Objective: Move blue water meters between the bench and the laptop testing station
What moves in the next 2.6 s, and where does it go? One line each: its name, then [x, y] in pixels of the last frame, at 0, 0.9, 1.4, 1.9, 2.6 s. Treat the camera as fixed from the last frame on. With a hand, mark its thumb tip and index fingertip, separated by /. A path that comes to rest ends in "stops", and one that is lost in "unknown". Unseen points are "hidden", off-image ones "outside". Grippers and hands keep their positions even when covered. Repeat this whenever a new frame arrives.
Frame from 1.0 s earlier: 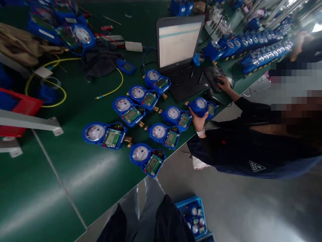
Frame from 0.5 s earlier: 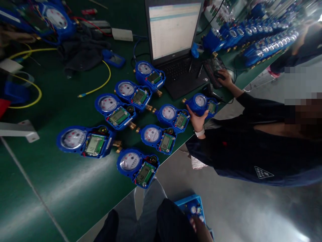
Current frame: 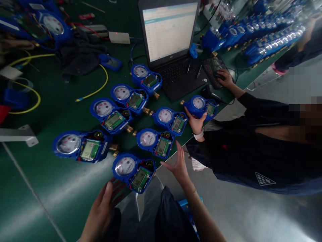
blue water meter: [133, 172] [134, 171] [120, 187] [112, 187] [116, 185]
blue water meter: [155, 143] [156, 143] [156, 144] [154, 145] [149, 153]
left hand: [106, 185]/[116, 177] [121, 173]/[120, 167] [103, 189]/[102, 183] [94, 192]/[94, 186] [98, 187]/[95, 182]
right hand: [161, 160]/[177, 141] [153, 159]/[171, 139] [174, 147]/[168, 144] [163, 141]/[164, 138] [144, 149]/[147, 140]

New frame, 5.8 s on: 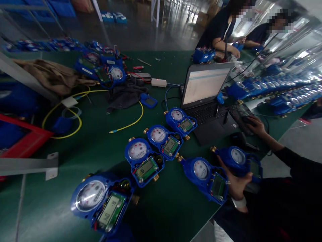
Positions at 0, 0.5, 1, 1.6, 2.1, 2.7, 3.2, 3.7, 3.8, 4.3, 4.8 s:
blue water meter: [164, 141] [164, 141] [164, 141] [166, 141] [155, 130] [127, 121] [126, 122] [71, 123] [17, 144] hidden outside

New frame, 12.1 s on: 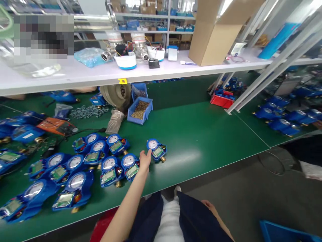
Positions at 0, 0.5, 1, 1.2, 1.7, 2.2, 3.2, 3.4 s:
blue water meter: [156, 150] [159, 154] [150, 208] [121, 232] [96, 215] [92, 208] [94, 203] [94, 203]
left hand: [151, 149]/[146, 150] [156, 150]/[157, 152] [141, 204]/[148, 200] [111, 233]/[117, 226] [90, 212]/[97, 208] [87, 204]/[93, 201] [88, 199]/[94, 197] [89, 198]/[94, 197]

